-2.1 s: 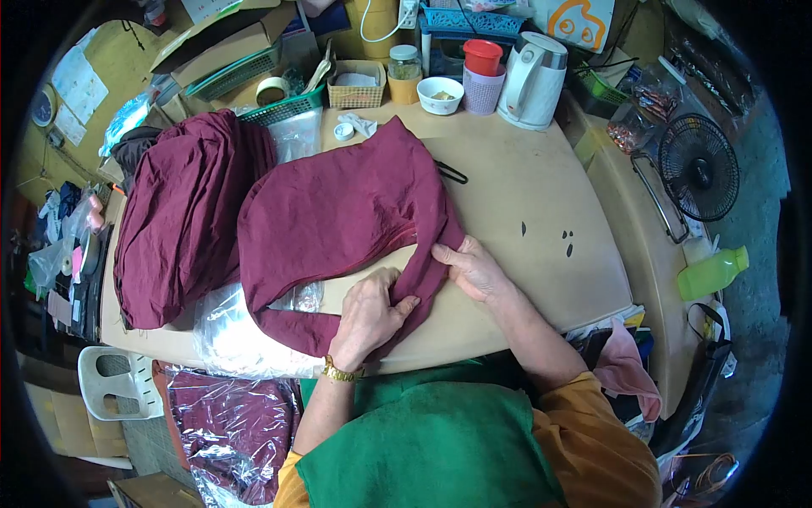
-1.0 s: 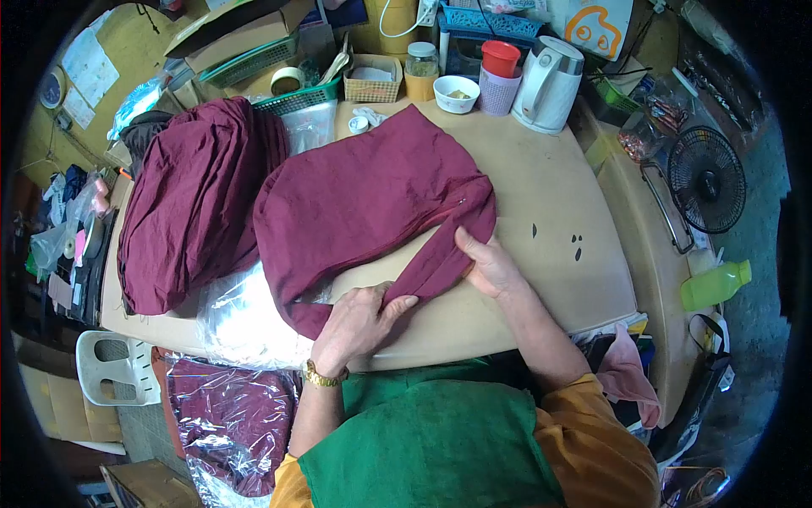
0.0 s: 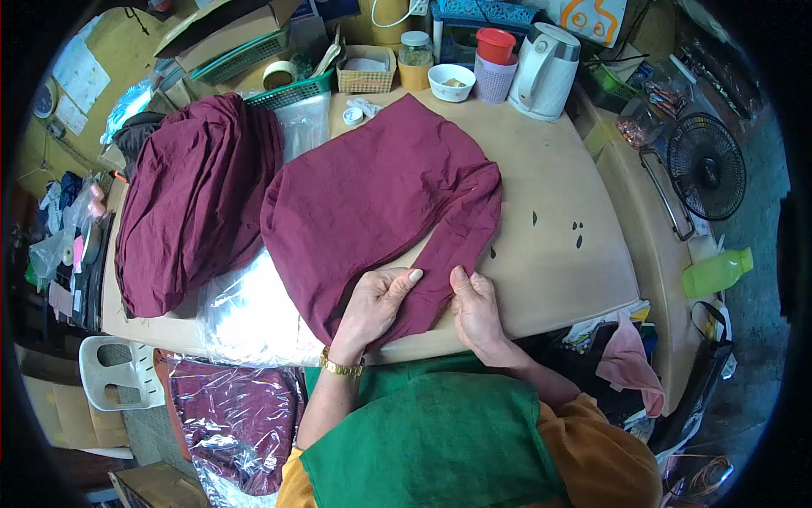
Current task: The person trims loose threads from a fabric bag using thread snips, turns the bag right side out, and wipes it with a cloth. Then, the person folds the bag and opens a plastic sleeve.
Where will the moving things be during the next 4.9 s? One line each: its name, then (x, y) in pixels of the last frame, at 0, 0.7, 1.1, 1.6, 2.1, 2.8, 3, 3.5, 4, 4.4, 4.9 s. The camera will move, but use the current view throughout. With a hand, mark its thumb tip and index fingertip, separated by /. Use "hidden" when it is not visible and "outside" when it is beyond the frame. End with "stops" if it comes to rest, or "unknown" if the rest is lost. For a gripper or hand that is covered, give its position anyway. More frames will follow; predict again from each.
maroon fabric shoulder bag: (370, 197) (366, 199) (367, 195) (363, 181) (360, 178) (411, 250) (424, 246) (419, 245) (397, 257) (397, 260) (398, 279)
left hand: (413, 267)/(426, 277) (402, 283)/(410, 297) (417, 293)/(403, 295) (354, 299)/(348, 279) (360, 291)/(374, 293) (288, 333)/(289, 328) (309, 256)/(289, 232) (322, 233)/(315, 209) (295, 220)/(286, 216) (287, 223)/(283, 220) (284, 253)/(270, 264)
right hand: (457, 262)/(436, 267) (445, 263)/(434, 260) (430, 354)/(435, 329) (458, 297)/(468, 288) (436, 265)/(446, 273) (492, 259)/(486, 247) (506, 167)/(506, 163) (494, 173)/(495, 173) (508, 165)/(509, 177) (506, 161)/(507, 171) (509, 188)/(512, 183)

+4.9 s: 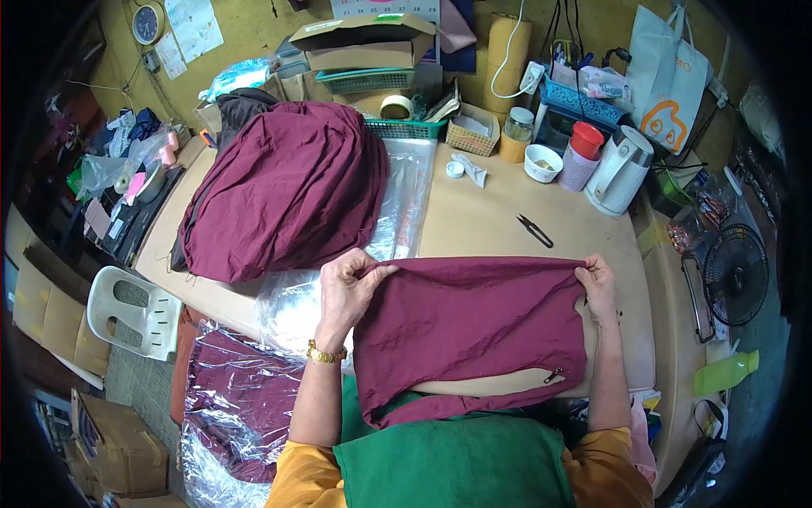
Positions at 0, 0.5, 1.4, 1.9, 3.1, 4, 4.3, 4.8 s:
maroon fabric shoulder bag: (472, 321) (475, 265) (473, 258) (497, 255) (490, 249) (497, 248) (497, 250) (494, 266)
left hand: (387, 270)/(371, 275) (369, 204)/(365, 176) (414, 359)/(429, 371) (438, 302)/(453, 298) (465, 332)/(474, 336) (504, 353)/(502, 339) (492, 349)/(498, 345) (358, 328)/(388, 332)
right hand: (575, 269)/(579, 266) (589, 224)/(593, 219) (456, 361)/(467, 348) (497, 334)/(515, 316) (466, 303)/(486, 307) (486, 305)/(497, 315) (506, 303)/(510, 310) (550, 366)/(551, 357)

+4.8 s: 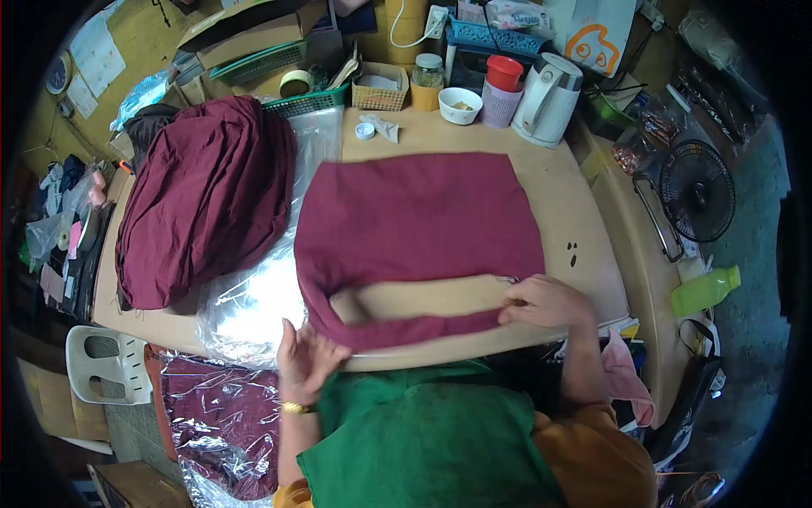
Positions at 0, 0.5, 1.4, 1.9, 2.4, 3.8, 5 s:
maroon fabric shoulder bag: (416, 222) (427, 258) (408, 245) (419, 257) (420, 255) (410, 253) (415, 264)
left hand: (286, 322)/(320, 318) (324, 213)/(325, 218) (315, 314)/(306, 299) (343, 313)/(337, 284) (319, 273)/(311, 277) (341, 322)/(306, 299) (332, 329)/(331, 320)
right hand: (503, 318)/(503, 308) (497, 180)/(494, 179) (524, 273)/(523, 264) (515, 263)/(521, 250) (514, 231)/(520, 234) (323, 283)/(338, 277) (521, 292)/(521, 290)

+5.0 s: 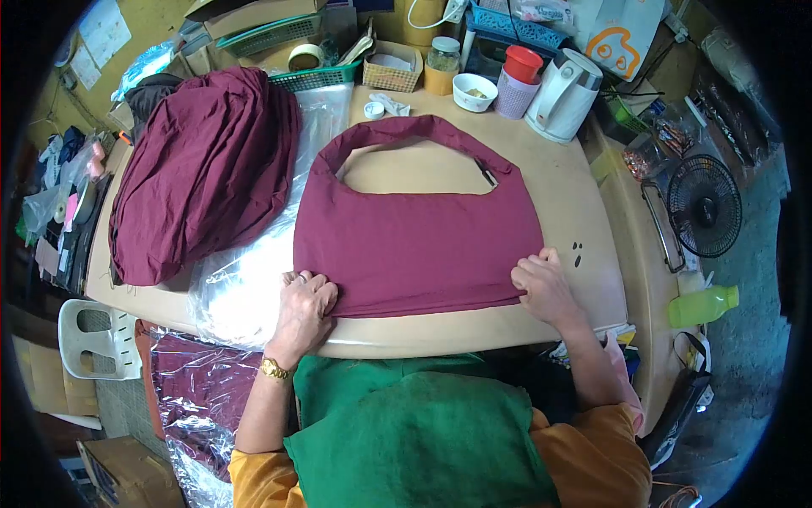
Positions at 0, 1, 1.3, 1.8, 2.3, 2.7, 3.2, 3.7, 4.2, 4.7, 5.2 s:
maroon fabric shoulder bag: (419, 251) (415, 252) (411, 248) (417, 258) (417, 276) (427, 278) (427, 278) (409, 283) (409, 283) (409, 283) (411, 292)
small white wiping cloth: (391, 105) (391, 105) (391, 105) (391, 105) (391, 105) (391, 105) (391, 105) (386, 102) (371, 105) (373, 88) (425, 225)
left hand: (328, 315)/(328, 305) (330, 315)/(307, 241) (308, 296)/(316, 279) (384, 286)/(365, 239) (358, 270)/(339, 234) (313, 194)/(305, 190) (423, 266)/(405, 220) (430, 290)/(412, 236) (427, 286)/(412, 236) (428, 294)/(415, 242) (443, 304)/(422, 249)
right hand: (524, 289)/(525, 287) (469, 261)/(480, 223) (470, 262)/(479, 224) (456, 282)/(470, 232) (488, 271)/(495, 247) (511, 202)/(516, 195) (496, 179)/(491, 177) (402, 113)/(387, 104) (378, 97)/(378, 97) (384, 91)/(383, 91) (433, 242)/(429, 236)

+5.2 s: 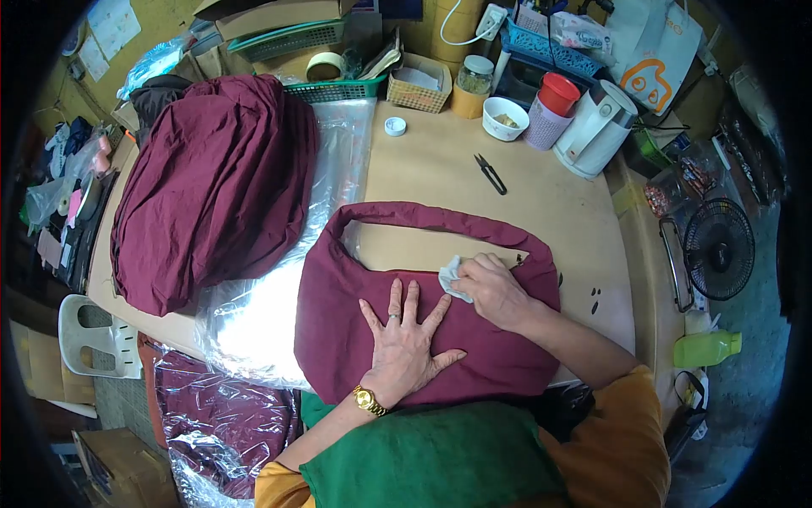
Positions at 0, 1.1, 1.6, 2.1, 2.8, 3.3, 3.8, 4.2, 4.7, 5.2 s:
small white wiping cloth: (453, 278) (441, 277) (414, 286) (437, 283) (407, 279) (368, 279) (435, 279) (457, 246) (414, 293) (440, 291)
left hand: (463, 355)/(446, 297) (460, 351)/(440, 296) (459, 351)/(437, 297) (457, 348)/(433, 297) (457, 350)/(436, 302) (457, 352)/(434, 305) (458, 350)/(437, 302) (427, 295)/(419, 257) (422, 338)/(421, 303) (425, 336)/(427, 301)
right hand: (457, 291)/(453, 284) (451, 286)/(439, 280) (429, 283)/(424, 280) (451, 288)/(446, 287) (428, 286)/(423, 283) (384, 282)/(380, 278) (456, 282)/(452, 280) (472, 250)/(474, 247) (430, 284)/(429, 283) (451, 291)/(448, 293)

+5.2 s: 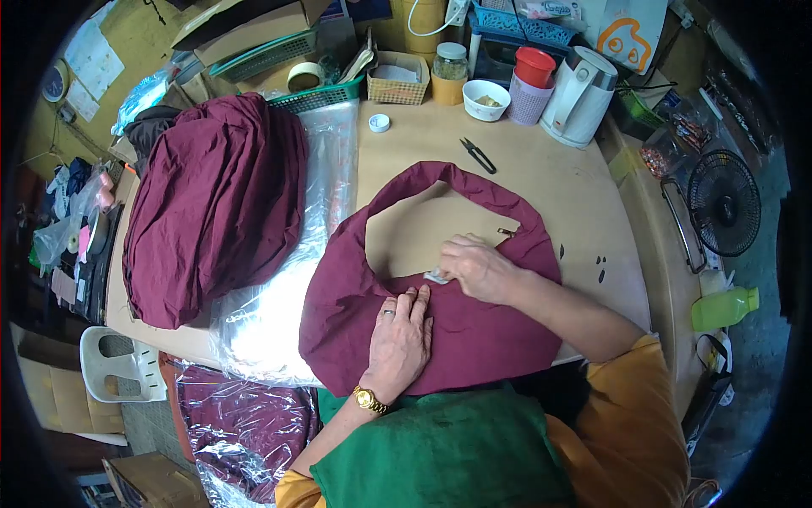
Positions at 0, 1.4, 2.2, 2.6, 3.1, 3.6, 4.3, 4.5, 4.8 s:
maroon fabric shoulder bag: (434, 334) (435, 321) (431, 316) (432, 330) (431, 331) (432, 329) (435, 347) (441, 341) (437, 337)
small white wiping cloth: (436, 274) (470, 160) (433, 223) (409, 264) (430, 264) (410, 265) (421, 284) (396, 242) (399, 197)
black thread snips: (478, 155) (464, 146) (450, 142) (444, 140) stops
left hand: (428, 321)/(424, 286) (428, 319)/(423, 283) (428, 317)/(427, 278) (428, 316)/(424, 282) (427, 317)/(423, 282) (428, 317)/(424, 284) (370, 253)/(365, 241) (363, 250)/(374, 236) (375, 266)/(385, 251)
right hand: (448, 274)/(445, 276) (473, 161)/(475, 159) (378, 108)/(379, 109) (430, 265)/(428, 262) (443, 274)/(437, 275) (432, 276)/(427, 276) (431, 287)/(428, 284) (396, 242)/(396, 237) (405, 186)/(407, 178)

